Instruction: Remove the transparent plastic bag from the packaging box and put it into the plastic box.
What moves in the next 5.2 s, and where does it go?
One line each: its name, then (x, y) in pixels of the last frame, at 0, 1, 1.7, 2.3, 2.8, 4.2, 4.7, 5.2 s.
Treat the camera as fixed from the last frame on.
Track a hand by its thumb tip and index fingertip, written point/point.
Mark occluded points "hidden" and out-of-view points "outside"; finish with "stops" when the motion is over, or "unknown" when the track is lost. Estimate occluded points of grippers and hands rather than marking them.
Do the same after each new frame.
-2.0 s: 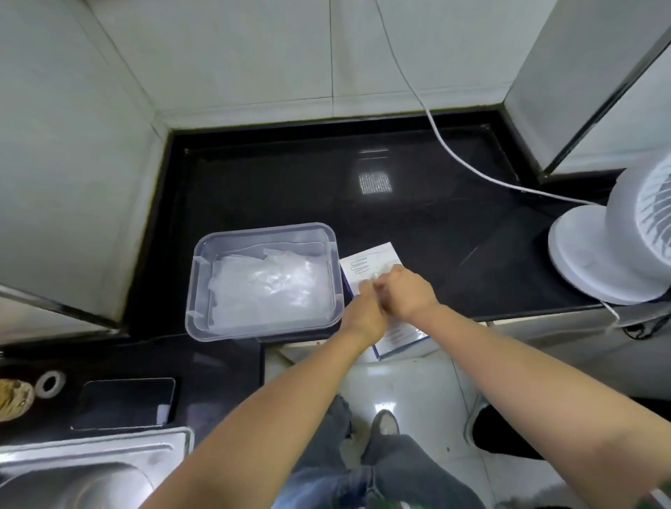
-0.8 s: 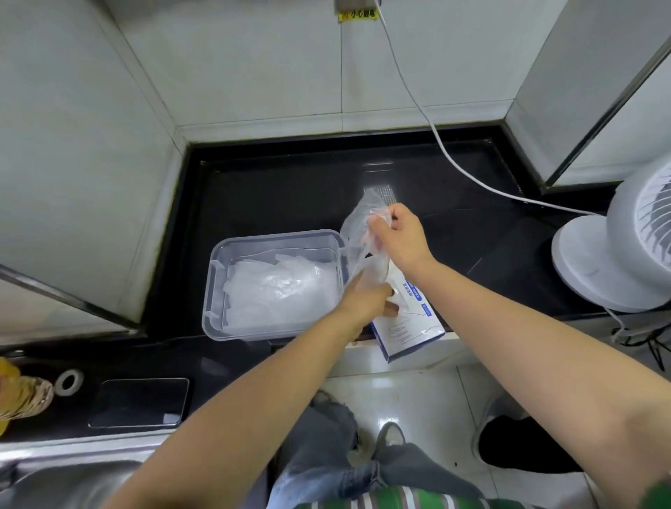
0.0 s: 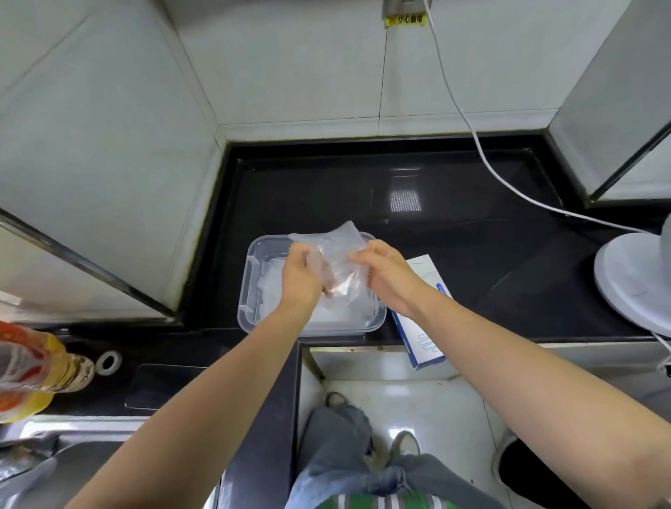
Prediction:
transparent plastic glove: (333, 257) (315, 270) (318, 273) (312, 270) (311, 287) hidden hidden hidden
transparent plastic glove: hidden hidden hidden hidden hidden hidden (418, 286) (422, 245)
left hand: (316, 255)/(319, 257) (314, 251)/(324, 260) (295, 267)/(299, 265) (310, 272)/(311, 254) (332, 299)/(326, 282) (427, 321)/(416, 304) (426, 349)/(402, 298) (428, 338)/(407, 295)
right hand: (347, 258)/(353, 256) (326, 259)/(333, 252) (339, 252)/(342, 262) (337, 265)/(336, 260) (327, 282)/(323, 277) (417, 300)/(425, 300) (428, 273)/(427, 277) (436, 236)/(441, 240)

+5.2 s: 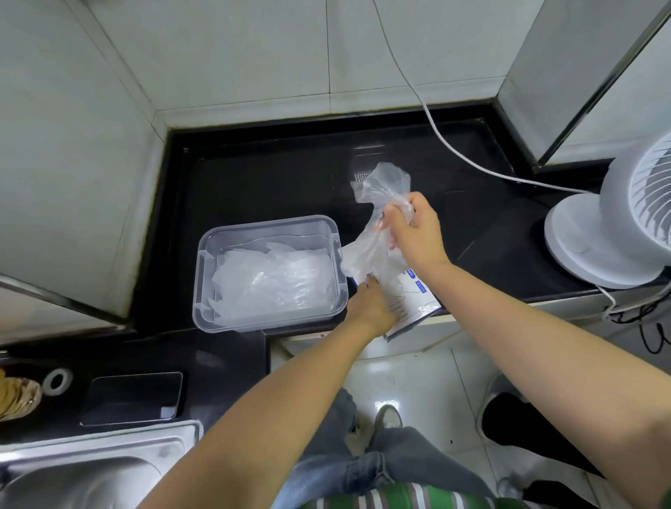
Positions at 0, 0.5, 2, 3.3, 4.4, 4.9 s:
white and blue packaging box: (398, 294) (383, 281) (383, 281) (383, 281) (390, 286) (381, 275)
transparent plastic glove: (377, 222) (355, 209) (288, 253) (282, 279) hidden hidden
left hand: (393, 315)/(370, 275) (343, 223)/(342, 228) (253, 235)/(261, 255) (270, 256)/(280, 256) (360, 241)/(360, 248) (381, 289)/(378, 275)
right hand: (391, 212)/(396, 216) (351, 219)/(361, 210) (315, 218)/(315, 225) (295, 289)/(293, 263) (381, 256)/(374, 257) (387, 271)/(390, 271)

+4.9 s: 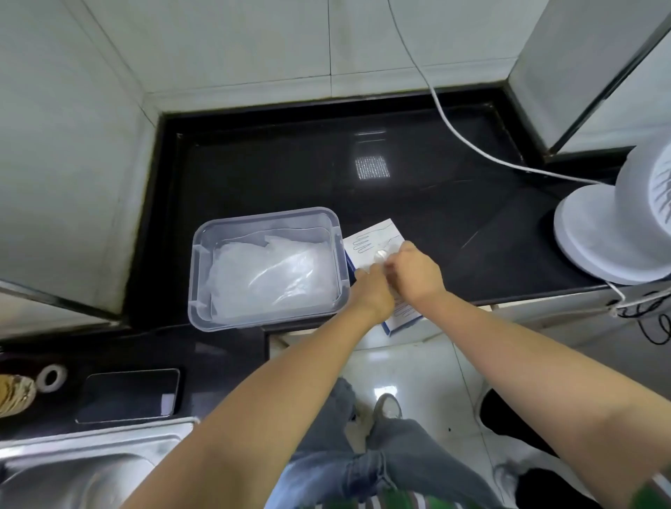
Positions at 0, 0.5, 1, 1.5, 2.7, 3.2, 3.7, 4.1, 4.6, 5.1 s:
transparent plastic glove: hidden (386, 260) (390, 263) (404, 205) (317, 223) (282, 219) (282, 248) (281, 262) (279, 265) (275, 271)
left hand: (383, 285)/(380, 269) (388, 296)/(365, 244) (403, 305)/(374, 255) (403, 308)/(373, 257) (303, 203)/(308, 221) (265, 224)/(265, 229) (241, 235)/(247, 245) (262, 251)/(263, 256) (288, 261)/(288, 261) (257, 258)/(250, 245)
right hand: (390, 265)/(393, 265) (393, 257)/(395, 261) (389, 251)/(392, 252) (409, 196)/(407, 204) (323, 228)/(321, 223) (316, 206)/(324, 219) (317, 222)/(317, 215) (288, 272)/(286, 264) (308, 290)/(293, 266) (284, 264)/(279, 247)

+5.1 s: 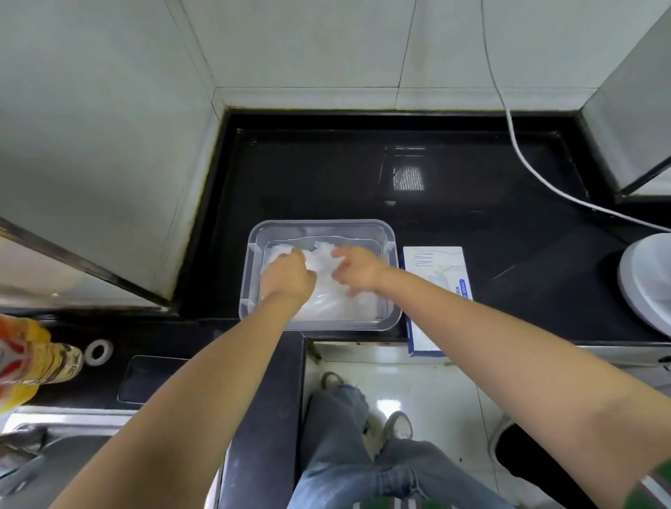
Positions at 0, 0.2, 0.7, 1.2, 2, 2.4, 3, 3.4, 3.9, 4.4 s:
transparent plastic glove: hidden hidden hidden (434, 270) (420, 220) (375, 233) (349, 236) (333, 247) (318, 269) (325, 280)
left hand: (308, 264)/(301, 250) (344, 241)/(344, 246) (434, 317)/(422, 292) (427, 329)/(416, 290) (420, 226)/(412, 232) (377, 232)/(373, 238) (330, 216)/(332, 221) (302, 232)/(304, 240) (286, 226)/(277, 205) (334, 284)/(325, 257)
right hand: (334, 274)/(330, 255) (384, 222)/(375, 229) (447, 300)/(437, 300) (449, 262)/(452, 255) (420, 241)/(412, 239) (385, 252)/(378, 236) (374, 228)/(372, 229) (360, 211)/(360, 232) (358, 241)/(354, 246) (334, 265)/(330, 256)

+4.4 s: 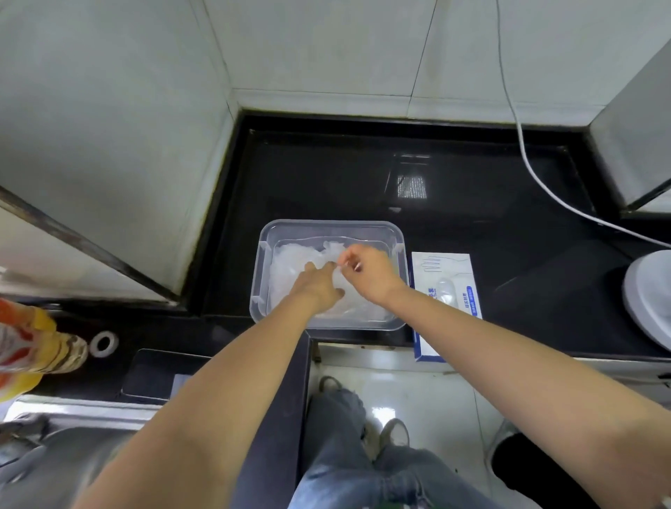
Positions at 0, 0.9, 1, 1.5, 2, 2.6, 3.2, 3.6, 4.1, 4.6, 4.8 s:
transparent plastic glove: hidden hidden hidden hidden hidden (448, 292) (472, 253) (438, 255) (390, 262) (382, 260) (371, 241)
left hand: (342, 285)/(334, 258) (371, 242)/(366, 250) (412, 249)/(409, 254) (437, 311)/(429, 287) (443, 322)/(432, 290) (443, 326)/(431, 286) (456, 258)/(471, 268) (426, 247)/(432, 243) (380, 250)/(380, 232) (374, 233)/(368, 246) (360, 236)/(356, 236)
right hand: (343, 267)/(340, 258) (413, 226)/(400, 227) (442, 243)/(430, 248) (457, 301)/(449, 300) (447, 302)/(441, 300) (448, 281)/(452, 291) (477, 252)/(479, 258) (444, 244)/(439, 262) (400, 259)/(392, 258) (399, 239)/(406, 230) (397, 234)/(394, 233)

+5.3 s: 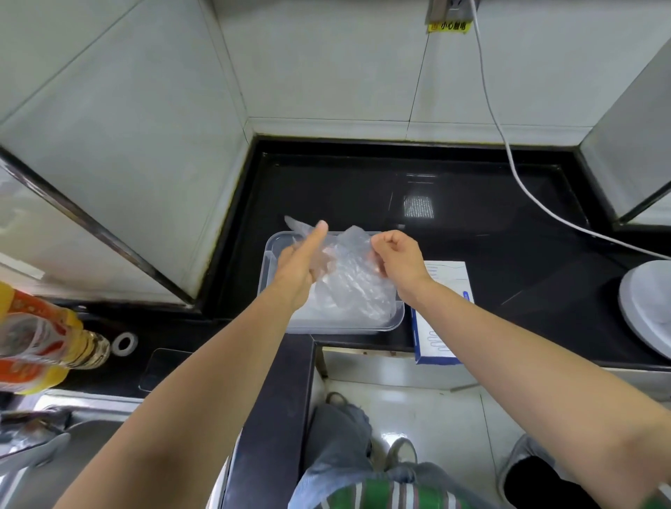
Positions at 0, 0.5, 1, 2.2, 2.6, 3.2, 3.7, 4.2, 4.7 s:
transparent plastic glove: (349, 268) (334, 274) (337, 283) hidden hidden hidden hidden hidden hidden
transparent plastic glove: hidden hidden hidden hidden (439, 300) (469, 247) (431, 235) (358, 255) (338, 270)
left hand: (330, 221)/(330, 242) (306, 261)/(304, 262) (328, 260)/(319, 245) (415, 265)/(420, 273) (443, 336)/(425, 303) (446, 328)/(428, 304) (413, 240)/(413, 243) (332, 222)/(333, 224) (296, 243)/(295, 247)
right hand: (375, 240)/(370, 246) (357, 230)/(359, 216) (346, 309)/(342, 272) (446, 295)/(441, 293) (445, 307)/(444, 316) (475, 239)/(470, 234) (411, 255)/(422, 241) (378, 245)/(370, 247) (368, 239)/(374, 236)

